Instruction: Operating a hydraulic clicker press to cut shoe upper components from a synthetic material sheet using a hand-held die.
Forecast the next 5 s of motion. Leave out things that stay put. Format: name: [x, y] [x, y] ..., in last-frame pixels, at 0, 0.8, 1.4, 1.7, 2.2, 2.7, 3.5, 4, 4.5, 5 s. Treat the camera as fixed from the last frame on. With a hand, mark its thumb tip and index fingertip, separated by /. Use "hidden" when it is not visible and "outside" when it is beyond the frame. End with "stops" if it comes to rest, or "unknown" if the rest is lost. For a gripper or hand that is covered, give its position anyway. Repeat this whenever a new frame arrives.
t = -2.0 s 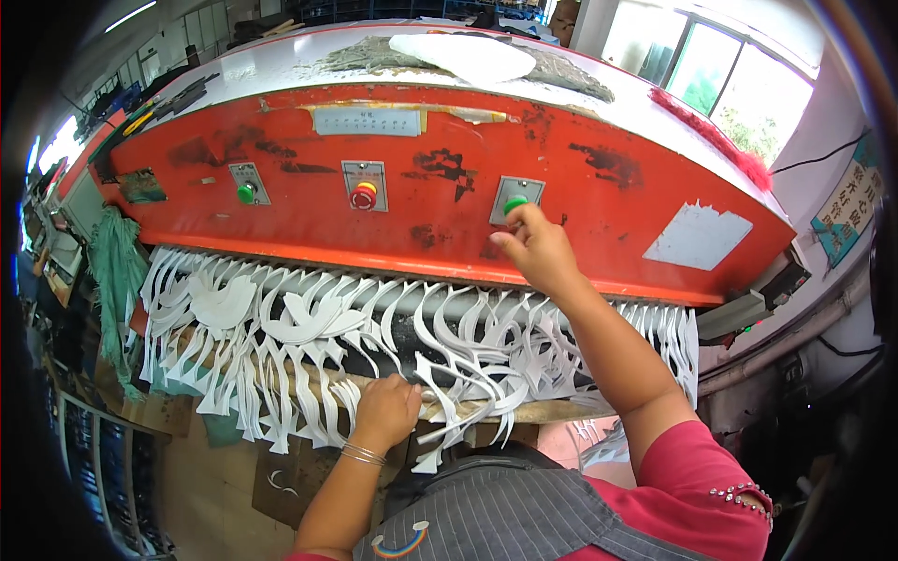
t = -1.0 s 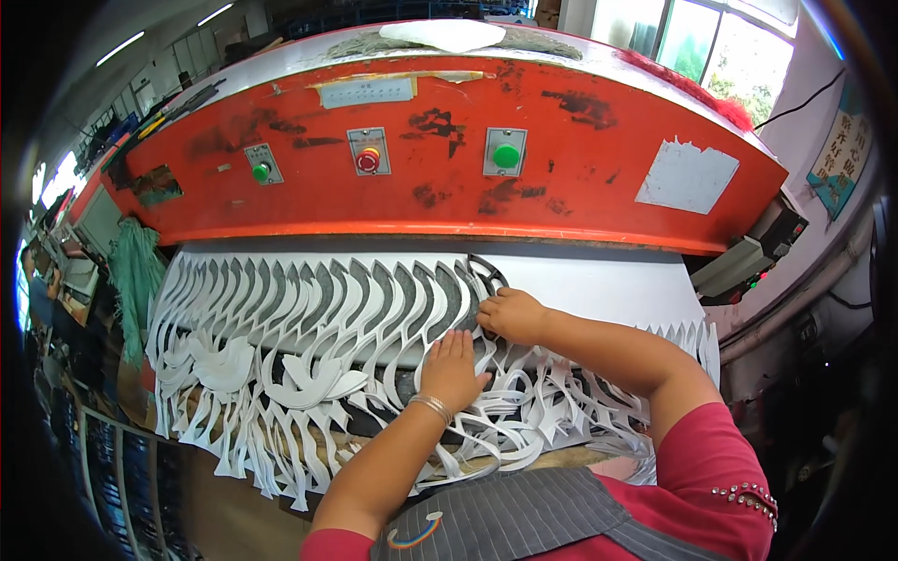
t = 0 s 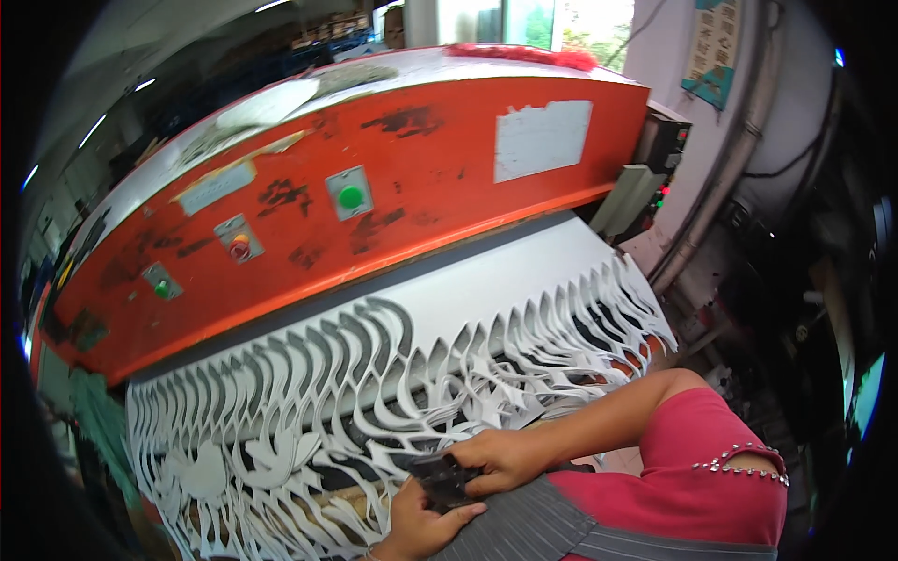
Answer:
black curved cutting die: [443, 481] [367, 443] [407, 483] [499, 320] [428, 324] [419, 316] [421, 320] [421, 348] hidden hidden
white synthetic material sheet: [393, 379] [393, 379] [393, 379] [393, 379] [393, 379] [393, 379] [382, 392] [360, 411] [338, 426] [338, 426]
sliding press table with wooden edge: [368, 502] [368, 502] [368, 502] [368, 502] [368, 502] [368, 502] [396, 451] [404, 489] [381, 482] [402, 507]
stack of white cut pieces: hidden [331, 463] [438, 516] [292, 480] [303, 467] stops
left hand: [484, 506]/[464, 480] [399, 461]/[393, 449] [434, 517]/[422, 514] [294, 487]/[281, 479] [410, 388]/[385, 358] [437, 360]/[416, 341] [435, 361]/[416, 342] [428, 373]/[409, 351] [174, 394]/[148, 381] [398, 493]/[395, 502]
right hand: [468, 495]/[440, 476] [403, 470]/[384, 435] [444, 498]/[436, 475] [502, 330]/[500, 330] [445, 320]/[427, 323] [443, 351]/[412, 307] [443, 353]/[416, 311] [447, 370]/[432, 325] [358, 270]/[372, 241] [363, 324]/[370, 288]

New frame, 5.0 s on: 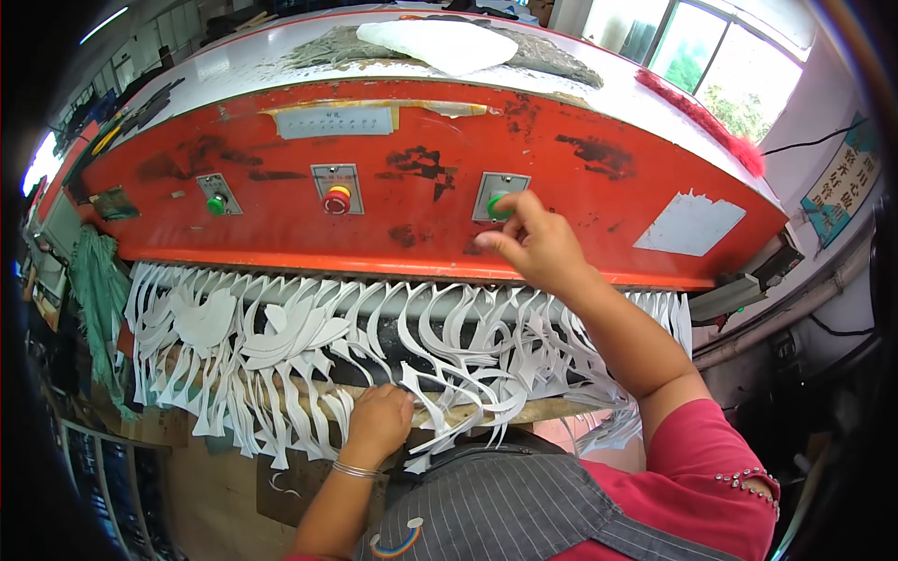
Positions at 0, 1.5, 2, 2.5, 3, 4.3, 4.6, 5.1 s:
black curved cutting die: hidden [523, 335] [495, 427] [610, 428] [583, 418] [514, 264] stops
sliding press table with wooden edge: [435, 414] [485, 413] stops
stack of white cut pieces: hidden hidden hidden [586, 438] [558, 425] [319, 318] stops
left hand: [411, 399]/[401, 405] [480, 368]/[483, 318] [515, 468]/[511, 424] [621, 462]/[613, 438] [604, 448]/[579, 416] [503, 311]/[490, 284] [517, 305]/[500, 280] [516, 307]/[502, 282]
right hand: [484, 242]/[502, 216] [521, 353]/[518, 318] [508, 452]/[487, 427] [597, 446]/[597, 416] [608, 456]/[583, 421] [535, 266]/[515, 263] [529, 290]/[519, 250] [523, 296]/[518, 250]

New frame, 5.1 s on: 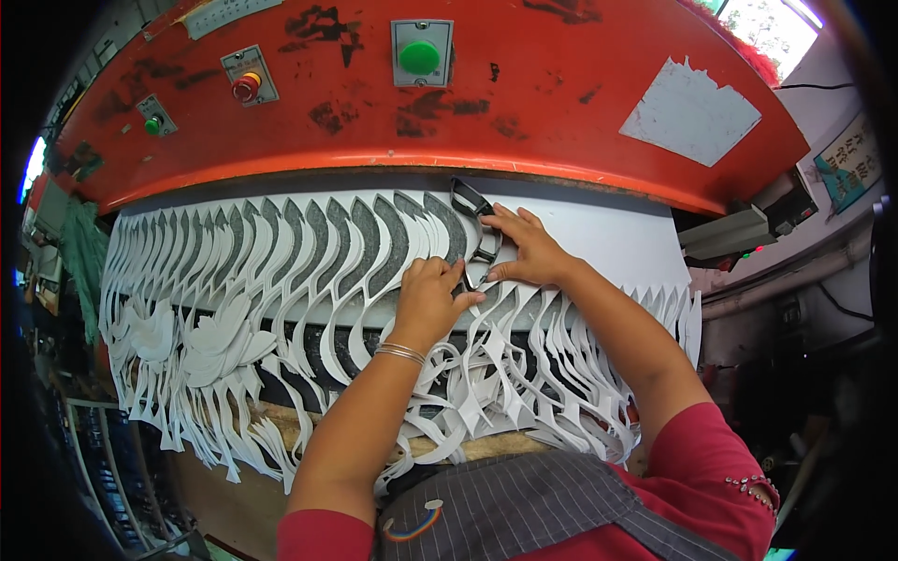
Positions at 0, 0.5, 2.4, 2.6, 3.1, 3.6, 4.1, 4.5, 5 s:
black curved cutting die: [481, 234] [485, 242] [485, 242] [477, 219] [613, 289] [624, 471] [602, 482] [568, 434] [582, 451]
stack of white cut pieces: hidden hidden hidden hidden hidden hidden hidden [432, 420] [459, 469]
left hand: [481, 301]/[462, 265] [432, 264]/[406, 225] [387, 366]/[367, 330] [463, 302]/[449, 267] [537, 356]/[524, 295] [611, 506]/[622, 461] [609, 514]/[609, 474] [588, 471]/[563, 429] [547, 482]/[532, 482]
right hand: [491, 285]/[484, 219] [495, 276]/[497, 207] [535, 361]/[519, 340] [479, 261]/[467, 246] [613, 331]/[601, 277] [625, 483]/[607, 435] [596, 480]/[584, 450] [602, 482]/[573, 406] [603, 492]/[587, 438]

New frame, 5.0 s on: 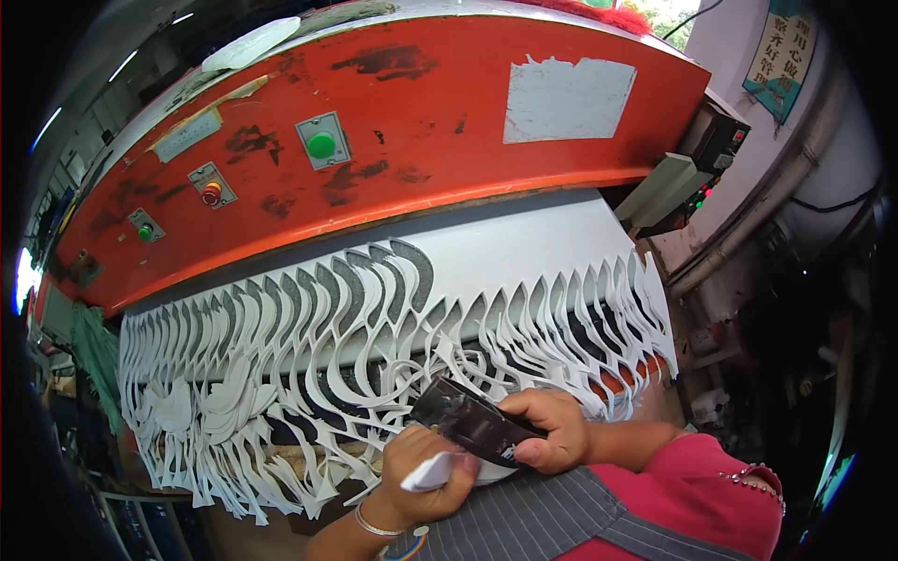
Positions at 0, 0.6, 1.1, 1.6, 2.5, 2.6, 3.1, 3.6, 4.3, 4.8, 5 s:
black curved cutting die: [477, 424] [602, 247] [449, 260] [439, 251] [434, 252] [435, 251] [434, 253] [434, 253] [432, 259] hidden hidden
white synthetic material sheet: [393, 334] [393, 334] [393, 334] [393, 334] [393, 334] [393, 334] [393, 334] [393, 334] [379, 340] [350, 359] [350, 359]
sliding press table with wooden edge: [365, 463] [365, 463] [365, 463] [365, 463] [365, 463] [365, 463] [365, 463] [365, 463] [398, 437] [371, 461] [371, 461]
stack of white cut pieces: [438, 471] [252, 478] [242, 415] stops
left hand: [474, 458]/[462, 459] [255, 473]/[244, 454] [342, 365]/[322, 323] [430, 310]/[430, 285] [437, 309]/[435, 283] [437, 308]/[434, 282] [437, 306]/[434, 281] [437, 307]/[434, 281] [433, 307]/[428, 281] [160, 295]/[142, 298] [146, 307]/[127, 296]
right hand: [512, 459]/[494, 416] [627, 238]/[599, 248] [470, 270]/[457, 270] [464, 300]/[447, 252] [454, 304]/[449, 257] [454, 304]/[450, 256] [455, 304]/[451, 257] [455, 303]/[452, 257] [451, 301]/[445, 251] [331, 240]/[357, 201] [322, 240]/[351, 218]

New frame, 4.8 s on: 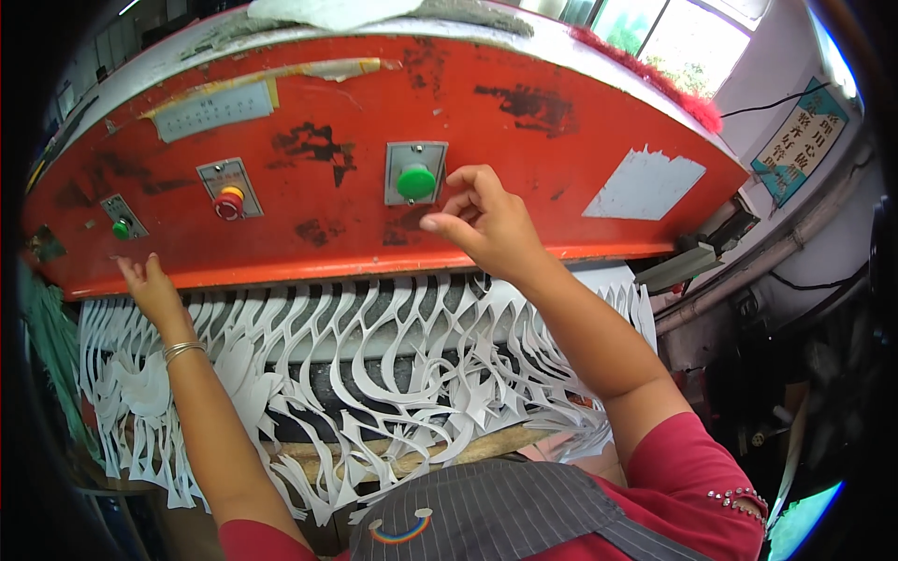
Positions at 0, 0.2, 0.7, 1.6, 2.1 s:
black curved cutting die: hidden hidden hidden [498, 276] [478, 250]
sliding press table with wooden edge: [414, 460] [414, 460] [411, 460] [415, 466] [445, 462]
left hand: [148, 253]/[122, 253] [128, 265]/[104, 247] [486, 482]/[491, 460] [521, 455]/[513, 430] [476, 341]/[464, 306]
right hand: [427, 224]/[454, 189] [416, 222]/[447, 206] [500, 467]/[498, 444] [543, 388]/[516, 376] [492, 288]/[483, 279]

